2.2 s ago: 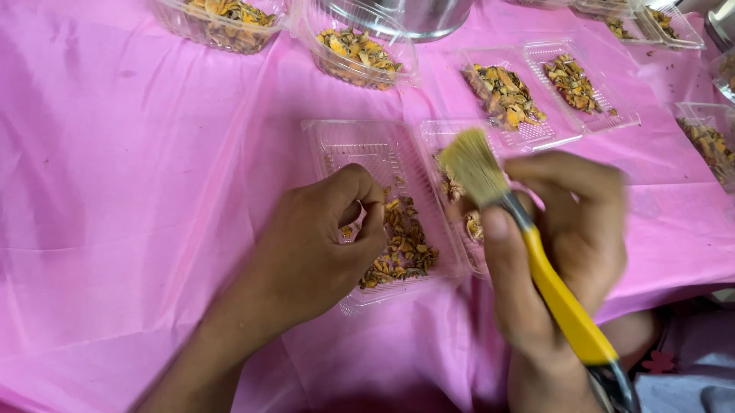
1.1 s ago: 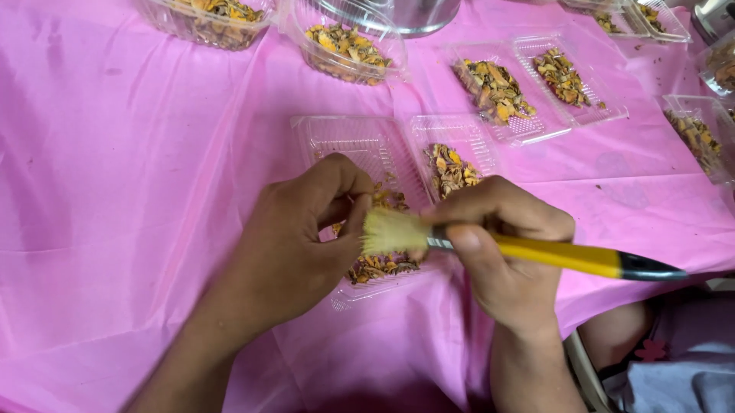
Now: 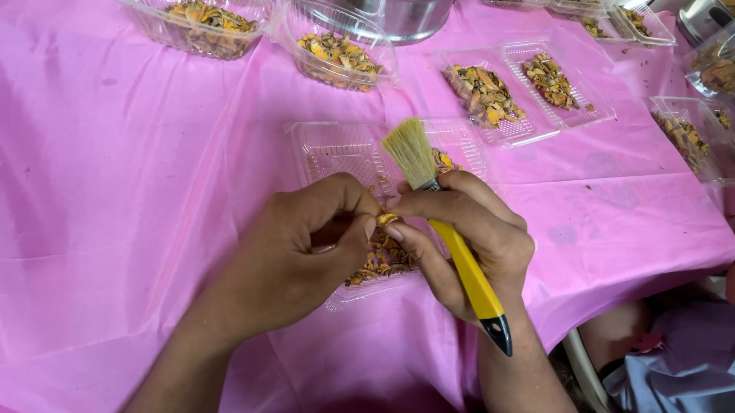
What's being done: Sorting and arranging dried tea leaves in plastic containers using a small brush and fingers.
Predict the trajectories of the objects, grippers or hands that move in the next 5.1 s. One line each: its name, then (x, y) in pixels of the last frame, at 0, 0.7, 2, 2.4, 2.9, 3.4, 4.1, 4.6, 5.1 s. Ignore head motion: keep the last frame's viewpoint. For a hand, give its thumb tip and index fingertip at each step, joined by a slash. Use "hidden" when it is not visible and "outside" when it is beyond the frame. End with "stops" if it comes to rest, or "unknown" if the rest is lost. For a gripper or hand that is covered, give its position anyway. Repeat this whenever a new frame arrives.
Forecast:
yellow-handled paintbrush: (449, 234) (439, 249) (544, 220) (474, 247) (412, 245) (424, 237) (426, 225) (427, 238) (485, 274)
small dried leaf piece: (387, 218) (381, 218) (491, 171) hidden hidden hidden hidden hidden hidden
small dried leaf piece: hidden hidden hidden hidden hidden (372, 234) (353, 212) (356, 219) (342, 218)
left hand: (369, 229)/(367, 244) (374, 226)/(372, 238) (335, 199)/(338, 196) (319, 211)/(332, 202) (304, 218)/(320, 200) (304, 218)/(322, 202) (349, 227)/(353, 222) (345, 233)/(351, 246) (330, 241)/(314, 246)
right hand: (393, 226)/(398, 209) (382, 229)/(386, 227) (497, 178)/(501, 183) (419, 243)/(406, 226) (362, 260)/(363, 256) (376, 245)/(378, 234) (355, 215)/(356, 200) (361, 221)/(366, 213) (472, 237)/(441, 186)

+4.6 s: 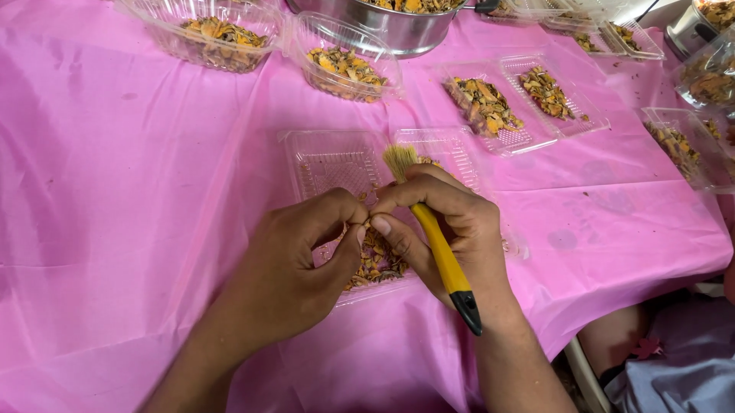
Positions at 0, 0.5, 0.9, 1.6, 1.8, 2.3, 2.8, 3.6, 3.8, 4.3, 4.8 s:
yellow-handled paintbrush: (435, 237) (492, 268) (479, 292) (441, 265) (447, 264) (493, 290) (423, 256) (386, 256) (377, 254) (406, 240) (408, 223)
small dried leaf piece: (367, 220) (353, 220) (343, 212) (373, 232) (371, 236) (354, 231) (354, 224) hidden hidden hidden hidden
left hand: (357, 234)/(362, 246) (341, 242)/(327, 246) (343, 232)/(341, 246) (361, 245)/(358, 257) (364, 243)/(371, 250) (342, 248)/(336, 253) (351, 239)/(351, 248) (308, 215)/(306, 214) (307, 214)/(304, 217) (323, 212)/(320, 212) (306, 213)/(312, 213)
right hand: (372, 221)/(376, 214) (481, 232)/(448, 188) (465, 261)/(428, 241) (383, 238)/(379, 228) (384, 241)/(381, 235) (451, 261)/(475, 219) (364, 225)/(368, 232) (348, 256)/(327, 251) (337, 257)/(326, 261) (357, 242)/(350, 240) (374, 237)/(364, 229)

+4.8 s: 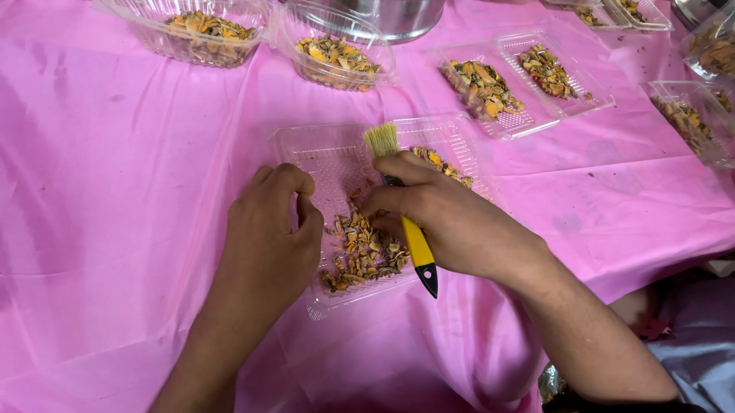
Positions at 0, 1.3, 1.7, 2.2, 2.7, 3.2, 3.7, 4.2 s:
yellow-handled paintbrush: (405, 212) (428, 223) (411, 201) (393, 185) (411, 212) (413, 275) (459, 221) (478, 213)
small pile of dried leaf bits: (365, 244) (365, 244) (367, 249) (367, 256) (364, 261) (356, 252) (381, 258) (372, 256)
left hand: (302, 207)/(308, 206) (299, 207)/(310, 206) (302, 207)/(311, 206) (297, 205)/(306, 204) (288, 194)/(303, 193) (288, 198)/(303, 192) (289, 198)/(303, 198) (293, 195)/(300, 206)
right hand: (371, 228)/(361, 221) (383, 231)/(397, 224) (363, 208)/(358, 199) (343, 187)/(338, 177) (350, 229)/(337, 219) (357, 304)/(346, 312) (416, 254)/(400, 253) (418, 225)/(401, 232)

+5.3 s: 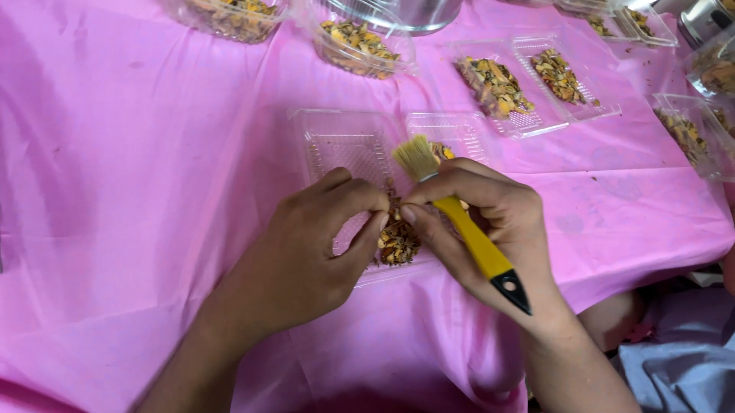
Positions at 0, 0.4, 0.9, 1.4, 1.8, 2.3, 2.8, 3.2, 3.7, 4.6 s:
yellow-handled paintbrush: (462, 223) (449, 220) (476, 281) (424, 209) (436, 206) (496, 253) (501, 222) (478, 198) (441, 220) (453, 214)
small dried leaf piece: (395, 208) (383, 195) (360, 184) (371, 195) (379, 194) (370, 195) (369, 192) (416, 185) hidden hidden
left hand: (384, 220)/(387, 224) (374, 209)/(375, 217) (351, 201)/(348, 209) (354, 210)/(358, 221) (365, 202)/(373, 205) (358, 210)/(356, 213) (352, 212)/(355, 208) (369, 203)/(364, 216) (335, 195)/(336, 189) (379, 220)/(391, 224)
right hand: (403, 208)/(407, 207) (390, 196)/(391, 195) (428, 250)/(424, 224) (384, 199)/(382, 190) (389, 197)/(383, 192) (473, 253)/(492, 211) (467, 197)/(444, 198) (422, 196)/(422, 196) (400, 233)/(403, 228) (397, 222)/(403, 206)

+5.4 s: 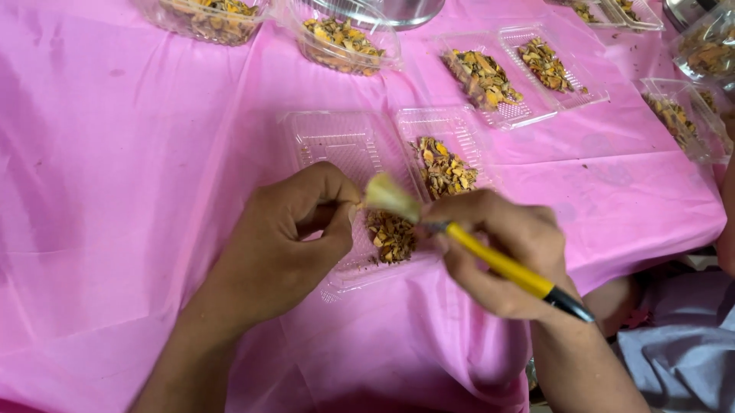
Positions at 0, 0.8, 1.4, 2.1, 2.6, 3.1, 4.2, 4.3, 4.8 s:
yellow-handled paintbrush: (477, 248) (490, 295) (426, 214) (464, 254) (465, 253) (539, 180) (450, 217) (459, 213) (462, 215)
thin dried leaf sliver: (358, 206) (363, 207) (372, 204) (356, 197) (352, 196) (485, 146) hidden hidden hidden
left hand: (345, 221)/(354, 222) (358, 217)/(363, 221) (358, 208)/(359, 226) (340, 217)/(326, 221) (335, 203)/(340, 213) (325, 188)/(330, 184) (322, 194)/(327, 190) (326, 197)/(335, 186) (363, 224)/(374, 223)
right hand: (439, 234)/(429, 220) (466, 300)/(455, 241) (382, 207)/(376, 200) (429, 237)/(460, 181) (427, 238)/(407, 231) (486, 151)/(490, 146) (400, 247)/(399, 246) (403, 233)/(398, 230) (408, 207)/(403, 205)

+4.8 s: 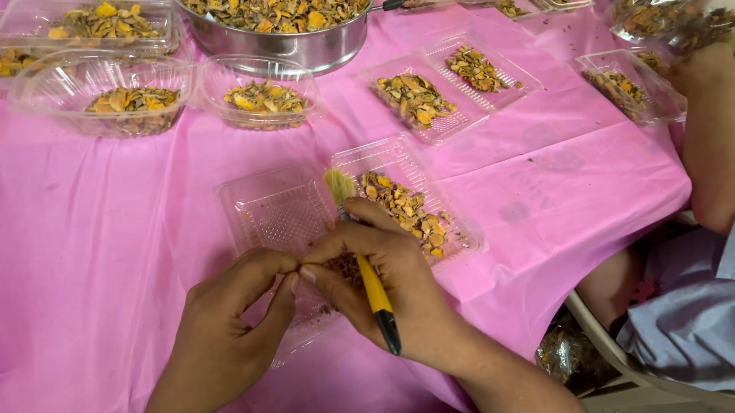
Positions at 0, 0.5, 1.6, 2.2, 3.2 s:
yellow-handled paintbrush: (364, 262) (383, 250) (340, 364) (308, 281) (373, 338)
small dried leaf piece: hidden hidden (260, 255) (270, 275) (272, 272)
left hand: (291, 283)/(299, 280) (300, 287)/(312, 272) (262, 265)/(252, 275) (272, 278)/(271, 289) (267, 287)/(260, 295)
right hand: (309, 267)/(303, 267) (322, 258)/(324, 263) (297, 342)/(292, 314) (276, 283)/(269, 273) (330, 331)/(326, 301)

